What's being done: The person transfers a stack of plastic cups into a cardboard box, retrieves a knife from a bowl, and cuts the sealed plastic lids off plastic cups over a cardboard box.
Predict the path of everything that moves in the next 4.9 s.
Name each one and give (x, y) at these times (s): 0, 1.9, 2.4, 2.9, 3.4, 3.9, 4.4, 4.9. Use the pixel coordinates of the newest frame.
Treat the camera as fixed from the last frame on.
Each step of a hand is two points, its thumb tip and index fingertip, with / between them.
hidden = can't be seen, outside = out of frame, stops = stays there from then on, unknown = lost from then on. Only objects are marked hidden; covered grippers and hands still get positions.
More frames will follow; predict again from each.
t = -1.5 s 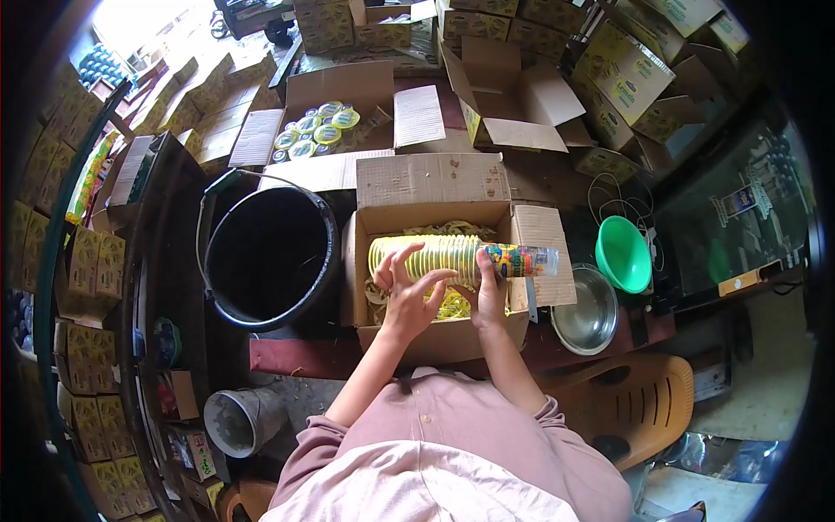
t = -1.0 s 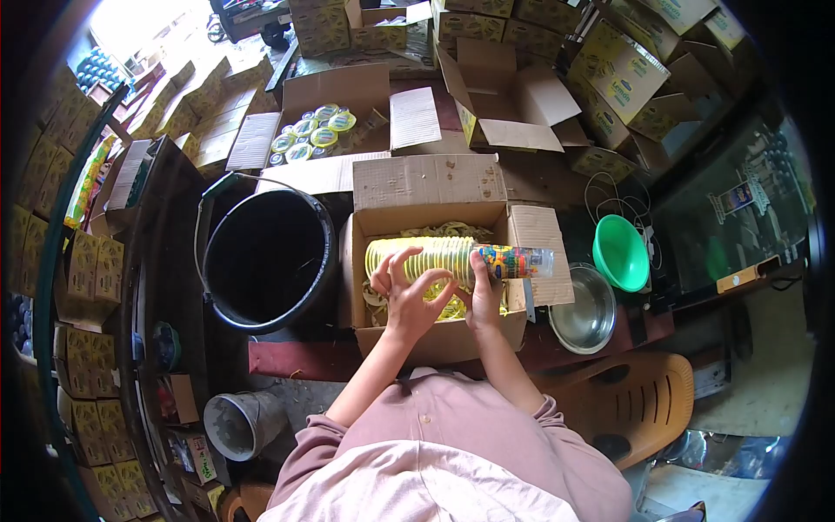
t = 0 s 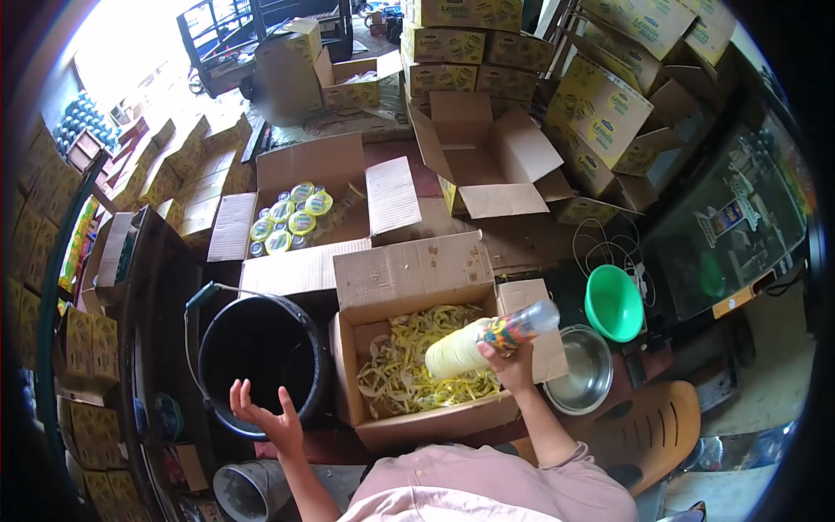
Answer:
stack of yellow-rimmed plastic cups: (491, 338) hidden hidden (464, 163) stops
plastic drink cup with yellow lemon lid: (351, 198) (351, 198) (351, 198) (351, 198) (348, 202) (367, 249) (423, 415) (353, 397)

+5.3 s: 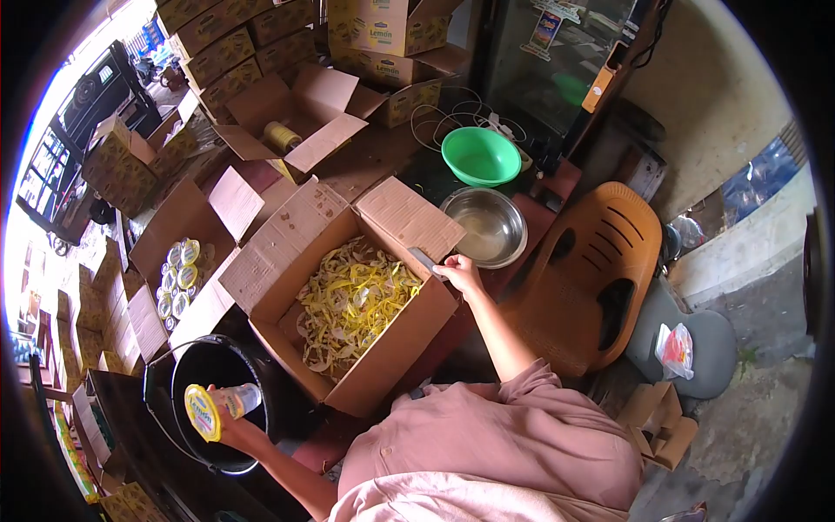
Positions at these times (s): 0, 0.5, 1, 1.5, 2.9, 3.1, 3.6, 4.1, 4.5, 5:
plastic drink cup with yellow lemon lid: (219, 407) (215, 416) (214, 423) (279, 378) (310, 393) (288, 423) (217, 445) (218, 422) stops
small metal knife: (429, 264) (415, 284) (461, 235) (470, 236) (488, 218) (480, 232) (493, 208) (224, 389) (200, 426) (203, 427)
left hand: (216, 401)/(197, 394) (216, 408)/(200, 406) (217, 413)/(196, 418) (286, 372)/(250, 373) (319, 387)/(289, 385) (294, 419)/(260, 418) (227, 436)/(198, 441) (235, 414)/(198, 420) (231, 413)/(198, 428) (234, 414)/(198, 427)
right hand: (433, 268)/(443, 264) (427, 292)/(427, 282) (462, 242)/(475, 227) (473, 233)/(475, 224) (496, 229)/(485, 217) (495, 229)/(487, 212) (493, 218)/(498, 202) (248, 385)/(226, 377) (219, 425)/(200, 423) (223, 425)/(204, 427)

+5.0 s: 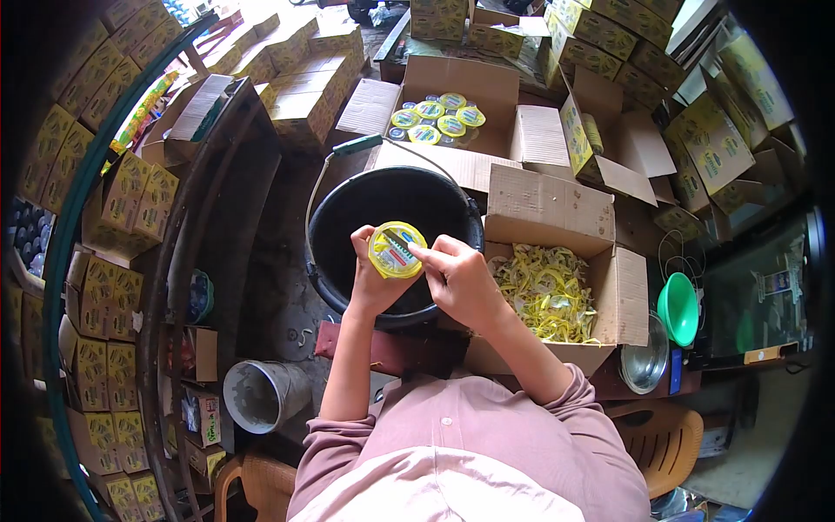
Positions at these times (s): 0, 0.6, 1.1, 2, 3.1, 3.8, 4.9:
plastic drink cup with yellow lemon lid: (395, 252) (396, 254) (407, 263) (412, 264) (411, 258) (363, 253) (360, 220)
small metal knife: (406, 244) (432, 269) (433, 253) (437, 253) (455, 238) (523, 252) (546, 267)
left hand: (426, 266)/(379, 232) (418, 267)/(378, 232) (425, 285)/(400, 234) (427, 289)/(404, 235) (423, 280)/(400, 232) (389, 263)/(389, 241) (381, 228)/(380, 214)
right hand: (430, 267)/(411, 247) (466, 287)/(444, 267) (452, 258)/(423, 259) (456, 258)/(424, 260) (494, 242)/(472, 240) (524, 273)/(531, 255) (537, 288)/(554, 262)

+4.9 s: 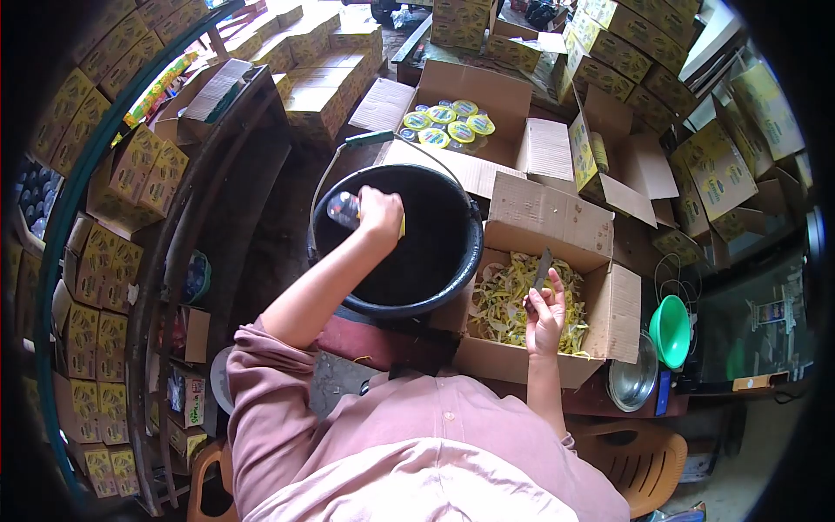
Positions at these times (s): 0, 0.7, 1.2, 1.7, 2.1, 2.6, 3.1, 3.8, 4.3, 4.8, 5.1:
plastic drink cup with yellow lemon lid: (364, 213) (385, 287) (381, 236) (382, 280) (399, 240) (424, 244) (420, 242) (418, 240) (420, 243) (424, 249) (429, 234)
small metal knife: (541, 274) (550, 280) (554, 279) (555, 278) (554, 276) (485, 241) (439, 232) (441, 233) (442, 233) (439, 236) (448, 228)
left hand: (383, 222)/(384, 209) (392, 306)/(372, 289) (397, 256)/(384, 226) (383, 295)/(373, 273) (408, 267)/(393, 236) (436, 266)/(422, 218) (438, 261)/(409, 216) (431, 257)/(420, 223) (431, 260)/(425, 231) (434, 268)/(434, 244) (446, 259)/(422, 209)
right hand: (531, 293)/(549, 270) (542, 295)/(559, 275) (545, 295)/(560, 276) (546, 295)/(560, 277) (545, 293)/(557, 276) (500, 252)/(496, 243) (472, 237)/(459, 227) (462, 242)/(448, 235) (471, 231)/(452, 210) (461, 242)/(441, 216) (468, 230)/(450, 200)

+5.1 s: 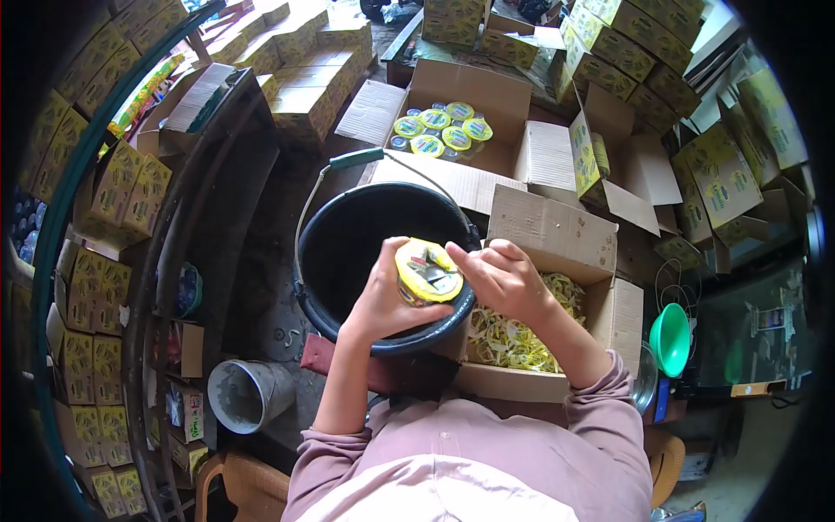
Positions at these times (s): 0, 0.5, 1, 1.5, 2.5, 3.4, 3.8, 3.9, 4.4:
plastic drink cup with yellow lemon lid: (424, 275) (425, 265) (434, 270) (434, 276) (496, 340) (574, 378) (586, 367) (589, 362) (589, 354)
small metal knife: (446, 273) (451, 265) (454, 268) (454, 275) (522, 338) (611, 385) (608, 367) (611, 362) (616, 354)
left hand: (444, 302)/(416, 246) (448, 281)/(412, 240) (447, 292)/(421, 247) (447, 299)/(425, 252) (510, 369)/(498, 315) (575, 408)/(570, 345) (591, 395)/(595, 352) (594, 391)/(598, 348) (591, 386)/(602, 343)
right hand: (467, 271)/(448, 243) (483, 265)/(469, 235) (480, 274)/(462, 244) (482, 276)/(460, 248) (543, 335)/(534, 318) (622, 379)/(634, 369) (618, 361)/(626, 351) (620, 359)/(629, 347) (623, 349)/(631, 338)

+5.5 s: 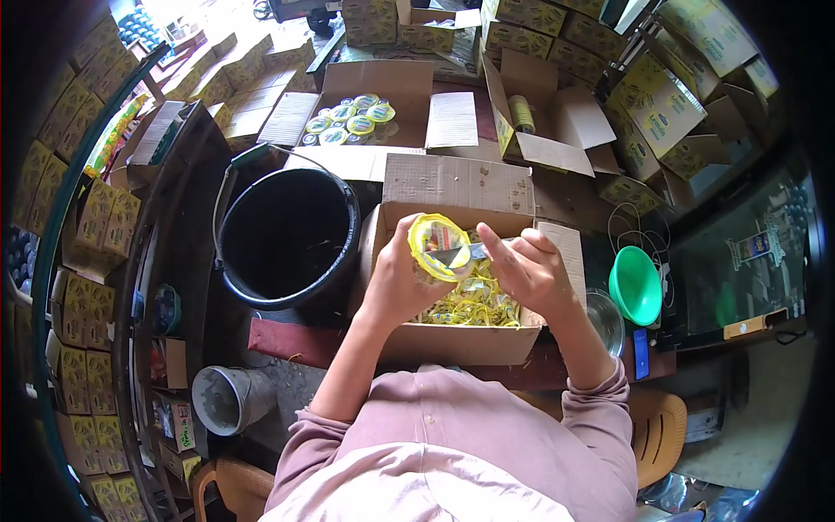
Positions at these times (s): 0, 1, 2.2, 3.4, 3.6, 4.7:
plastic drink cup with yellow lemon lid: (437, 252) (437, 265) (442, 259) (443, 263) (440, 264) (441, 286)
left hand: (461, 279)/(432, 221) (456, 294)/(442, 233) (453, 289)/(438, 228) (456, 289)/(444, 235) (455, 292)/(446, 240) (455, 320)/(462, 272)
right hand: (495, 249)/(480, 222) (492, 254)/(472, 226) (484, 255)/(466, 220) (491, 256)/(470, 233) (493, 258)/(473, 230) (480, 270)/(459, 245)

